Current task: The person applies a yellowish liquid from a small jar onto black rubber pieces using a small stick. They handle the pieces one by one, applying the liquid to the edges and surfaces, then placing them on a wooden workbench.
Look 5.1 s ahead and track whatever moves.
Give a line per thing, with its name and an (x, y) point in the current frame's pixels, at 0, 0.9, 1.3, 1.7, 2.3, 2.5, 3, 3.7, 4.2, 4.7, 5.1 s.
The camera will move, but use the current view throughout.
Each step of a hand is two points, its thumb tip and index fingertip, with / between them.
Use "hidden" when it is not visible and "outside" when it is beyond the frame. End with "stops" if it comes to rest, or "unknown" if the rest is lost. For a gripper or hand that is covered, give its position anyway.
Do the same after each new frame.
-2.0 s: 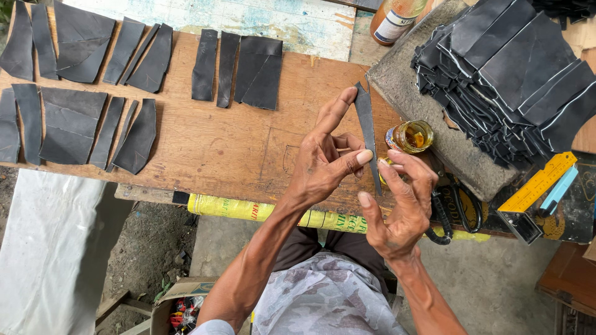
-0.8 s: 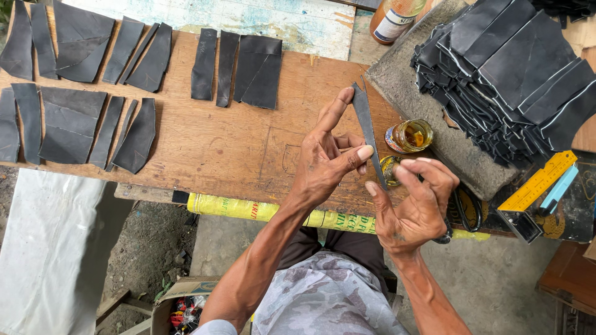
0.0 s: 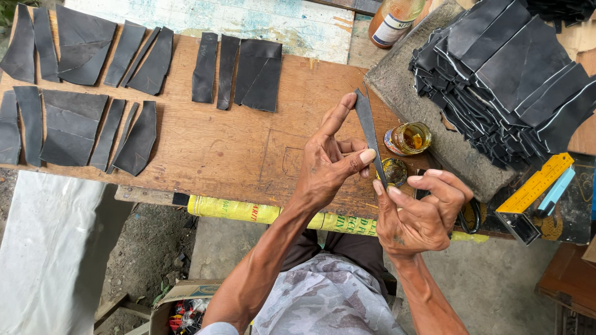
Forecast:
narrow tapered black rubber strip: (370, 136) (363, 170) (356, 152) (332, 159) (358, 168) (366, 174) (377, 174) (384, 185) (385, 182) stops
left hand: (371, 153)/(351, 97) (361, 181)/(364, 134) (347, 149)/(340, 124) (308, 166)/(319, 140) (337, 185)/(349, 164) (345, 196)/(358, 173) (366, 192)/(375, 168) (375, 207)/(388, 166) (377, 206)/(389, 163) (377, 204)/(390, 161) (377, 200)/(388, 156)
right hand: (375, 185)/(390, 193) (438, 157)/(421, 137) (441, 160)/(419, 150) (427, 174)/(410, 149) (443, 160)/(424, 150) (443, 161)/(422, 150) (439, 150)/(443, 138) (400, 170)/(415, 140) (400, 174)/(412, 147) (402, 175)/(413, 144) (412, 180)/(414, 152)

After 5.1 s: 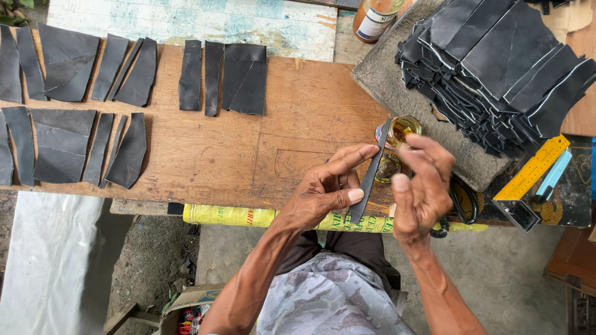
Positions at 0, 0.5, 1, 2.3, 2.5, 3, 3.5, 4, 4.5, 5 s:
narrow tapered black rubber strip: (370, 174) (371, 171) (368, 166) (372, 168) (373, 169) (374, 170) (372, 166) (360, 163) (361, 160) (367, 156)
left hand: (363, 198)/(373, 152) (362, 197)/(373, 150) (363, 192)/(368, 143) (365, 192)/(372, 142) (366, 192)/(374, 145) (367, 195)/(375, 148) (367, 190)/(372, 141) (357, 193)/(358, 139) (359, 193)/(360, 134) (364, 191)/(365, 131)
right hand: (396, 175)/(396, 147) (381, 181)/(386, 143) (378, 185)/(377, 163) (383, 180)/(385, 153) (385, 179)/(388, 146) (393, 174)/(394, 141) (390, 196)/(382, 166) (424, 155)/(408, 143) (404, 151)/(412, 140) (379, 185)/(375, 160)

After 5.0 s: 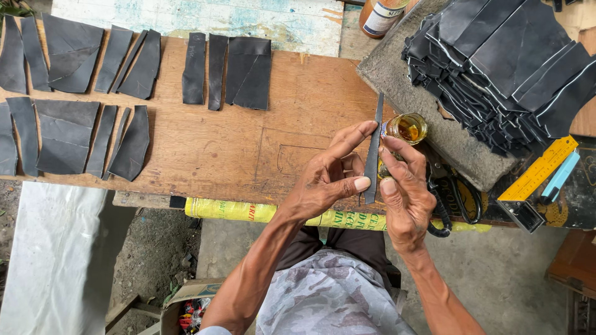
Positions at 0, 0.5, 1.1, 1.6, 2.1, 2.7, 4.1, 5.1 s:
narrow tapered black rubber strip: (373, 152) (368, 146) (365, 142) (347, 128) (325, 131) (294, 137) (296, 87) (278, 50)
left hand: (370, 187)/(372, 127) (367, 181)/(367, 122) (366, 175)/(362, 117) (354, 160)/(340, 104) (333, 161)/(313, 114) (307, 161)/(278, 118) (285, 119)/(267, 112) (295, 116)/(283, 110)
right hand: (385, 182)/(381, 156) (378, 196)/(376, 168) (390, 194)/(390, 163) (364, 197)/(365, 167) (344, 194)/(351, 169) (337, 195)/(342, 177) (304, 61)/(316, 20) (293, 26)/outside

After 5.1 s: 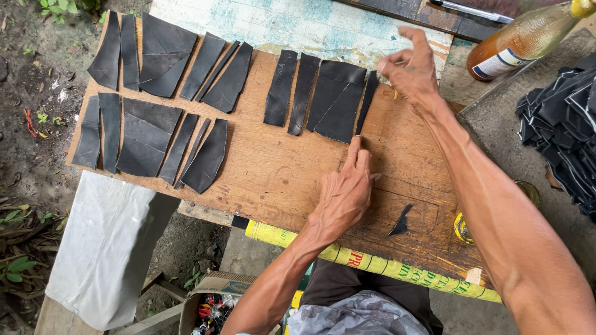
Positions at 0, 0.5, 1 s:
narrow tapered black rubber strip: (367, 100) (362, 114) (380, 107)
left hand: (371, 173)/(358, 165) (344, 155)/(353, 149) (353, 149)/(363, 145)
right hand: (384, 70)/(401, 32) (430, 229)/(444, 194) outside

